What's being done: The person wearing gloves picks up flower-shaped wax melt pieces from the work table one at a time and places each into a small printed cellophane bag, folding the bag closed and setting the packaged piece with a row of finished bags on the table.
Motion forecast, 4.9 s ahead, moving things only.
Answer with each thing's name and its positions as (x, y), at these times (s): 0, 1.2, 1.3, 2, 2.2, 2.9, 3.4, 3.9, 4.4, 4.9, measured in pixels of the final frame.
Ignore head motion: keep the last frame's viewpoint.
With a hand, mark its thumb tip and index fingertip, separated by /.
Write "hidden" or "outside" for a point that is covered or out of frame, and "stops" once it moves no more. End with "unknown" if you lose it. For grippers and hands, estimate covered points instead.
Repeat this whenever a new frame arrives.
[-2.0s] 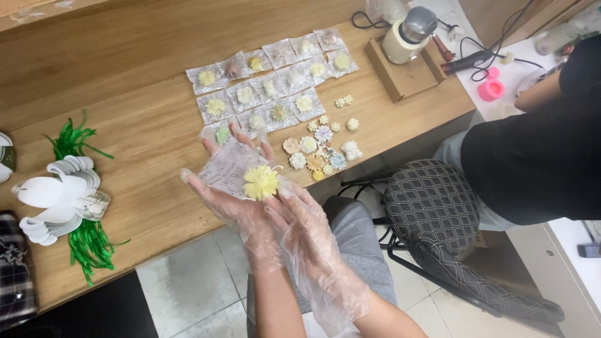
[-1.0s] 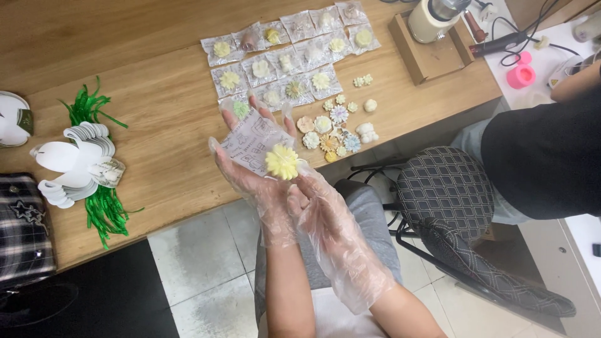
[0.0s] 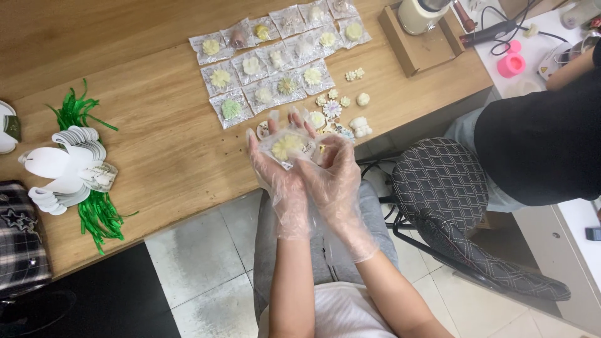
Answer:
yellow flower wax melt: (287, 146) (323, 119) (321, 111) (343, 183) (334, 189) (338, 202) (328, 196) (322, 196) (326, 166) (323, 173)
printed cellophane bag: (286, 147) (333, 99) (327, 96) (341, 169) (330, 178) (330, 190) (321, 187) (318, 189) (325, 157) (327, 161)
left hand: (245, 132)/(268, 116) (326, 132)/(322, 103) (332, 122)/(334, 108) (324, 159)/(329, 151) (323, 169)/(327, 161) (299, 182)/(307, 179) (311, 174)/(314, 179) (303, 170)/(312, 175) (283, 160)/(286, 150) (310, 178)/(311, 163)
right hand: (299, 160)/(321, 143) (377, 73)/(381, 75) (391, 45)/(385, 44) (352, 148)/(345, 145) (340, 164)/(337, 164) (354, 169)/(347, 170) (361, 166)/(357, 160) (338, 172)/(335, 172) (352, 161)/(345, 141) (357, 157)/(348, 142)

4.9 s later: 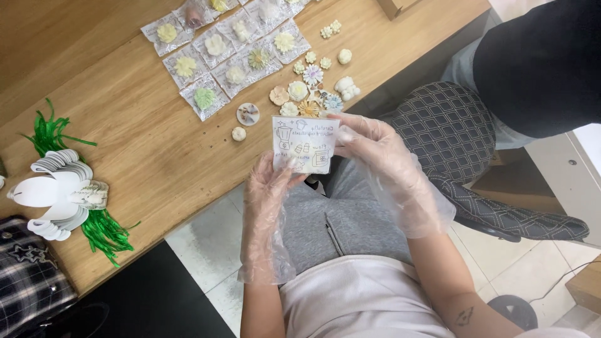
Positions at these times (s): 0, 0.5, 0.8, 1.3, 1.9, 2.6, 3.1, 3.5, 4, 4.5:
yellow flower wax melt: (302, 158) (305, 147) (317, 157) (312, 159) (309, 162) outside (305, 2) (303, 16) (306, 25) (307, 14)
printed cellophane bag: (304, 145) (297, 151) (308, 161) (307, 157) (308, 160) outside outside (304, 13) (307, 22) (307, 12)
small cream flower-cluster wax melt: (331, 29) (331, 29) (331, 29) (331, 29) (331, 29) hidden hidden hidden (327, 40) (316, 44)
left hand: (291, 165)/(290, 148) (275, 156)/(282, 147) (283, 159)/(295, 147) (290, 163)/(304, 151) (287, 160)/(302, 154) (256, 160)/(257, 157) (269, 152)/(271, 151) (273, 152)/(271, 151) (276, 151)/(275, 150) (281, 154)/(279, 151)
right hand: (334, 136)/(323, 119) (312, 198)/(303, 185) (331, 138)/(334, 133) (321, 134)/(329, 142) (315, 141)/(313, 141) (344, 1)/outside (310, 8)/(311, 4) (308, 24)/(307, 17) (310, 39)/(309, 33) (316, 29)/(322, 23)

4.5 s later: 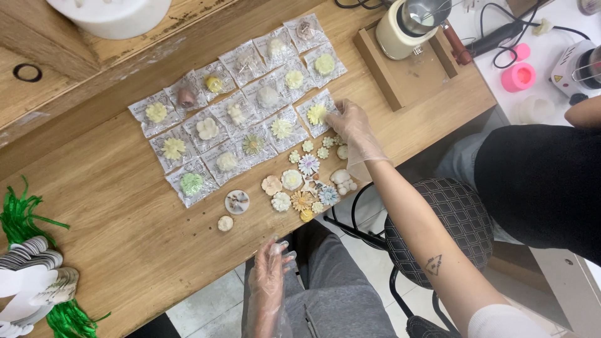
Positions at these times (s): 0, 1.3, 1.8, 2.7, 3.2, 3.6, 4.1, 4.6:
printed cellophane bag: hidden hidden hidden hidden outside outside outside (165, 272)
left hand: (276, 250)/(275, 239) outside unknown
right hand: (327, 118)/(334, 108) (347, 111)/(353, 108) outside outside outside outside outside (235, 291)/(229, 270)

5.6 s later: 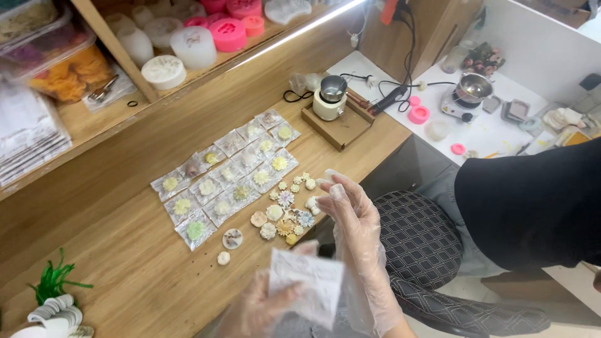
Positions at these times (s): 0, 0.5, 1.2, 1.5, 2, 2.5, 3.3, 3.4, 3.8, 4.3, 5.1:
printed cellophane bag: (305, 286) (355, 298) (280, 232) (287, 241) (286, 246) (287, 252) (275, 241) (276, 239) (263, 237) (271, 249) (275, 253)
left hand: (302, 277)/(312, 246) (352, 298)/(360, 283) (277, 233)/(281, 228) (282, 241)/(288, 233) (285, 245)/(283, 240) (278, 251)/(279, 248) (270, 242)/(277, 234) (270, 242)/(276, 236) (269, 241)/(270, 232) (269, 248)/(269, 232) (273, 251)/(278, 239)
right hand: (337, 191)/(331, 177) (357, 180)/(336, 176) (325, 215)/(327, 198) (302, 233)/(302, 211) (296, 244)/(288, 224) (307, 231)/(304, 219) (298, 230)/(305, 201) (299, 230)/(306, 198) (286, 248)/(286, 219) (308, 237)/(299, 215) (310, 254)/(302, 234)

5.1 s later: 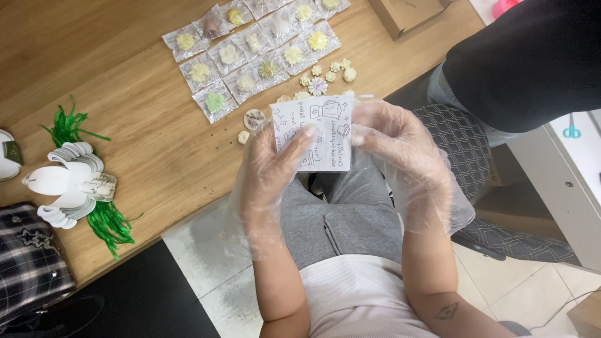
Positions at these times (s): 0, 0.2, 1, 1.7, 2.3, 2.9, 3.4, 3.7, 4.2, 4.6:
printed cellophane bag: (312, 134) (315, 140) (319, 106) (306, 105) (286, 111) (269, 129) (252, 145) (247, 146) (234, 170) (232, 174)
left hand: (312, 132)/(317, 120) (315, 136)/(321, 126) (305, 117)/(272, 85) (323, 125)/(281, 81) (298, 121)/(255, 88) (276, 145)/(243, 114) (257, 158)/(223, 140) (208, 174)/(213, 164) (207, 170)/(228, 152) (206, 174)/(226, 157)
right hand: (355, 142)/(347, 119) (355, 147)/(349, 119) (339, 125)/(342, 118) (328, 131)/(331, 120) (320, 126)/(321, 113) (296, 127)/(299, 123) (271, 139)/(277, 136) (263, 141)/(268, 140) (251, 164)/(247, 156) (240, 173)/(231, 150)

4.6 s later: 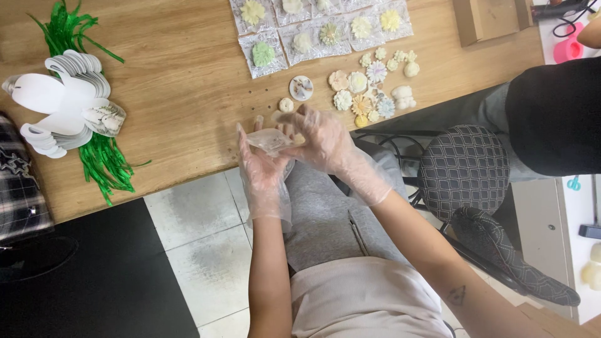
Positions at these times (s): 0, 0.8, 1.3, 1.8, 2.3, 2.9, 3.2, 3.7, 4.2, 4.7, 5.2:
printed cellophane bag: (268, 141) (237, 130) (275, 106) (298, 108) (316, 109) (324, 109) (326, 117) (327, 112) (342, 111) (339, 115) (330, 121)
small round white wax melt: (285, 105) (297, 129) (308, 151) (331, 142) (342, 144) (315, 94) (319, 103) (322, 103) (343, 108) (338, 114) (336, 110)
left hand: (237, 132)/(259, 119) (190, 127)/(221, 103) (227, 92)/(256, 69) (255, 93)/(286, 61) (277, 91)/(313, 53) (286, 83)/(307, 51) (299, 95)/(311, 50) (300, 94)/(299, 46) (328, 112)/(320, 50) (316, 105)/(320, 52) (287, 99)/(306, 62)
right hand: (283, 146)/(283, 117) (291, 118)/(291, 106) (303, 166)/(309, 139) (319, 158)/(334, 124) (326, 160)/(351, 129) (333, 150)/(348, 129) (334, 151)/(341, 139) (333, 149)/(343, 117) (335, 135)/(348, 108) (342, 128)/(339, 111) (347, 150)/(348, 144)

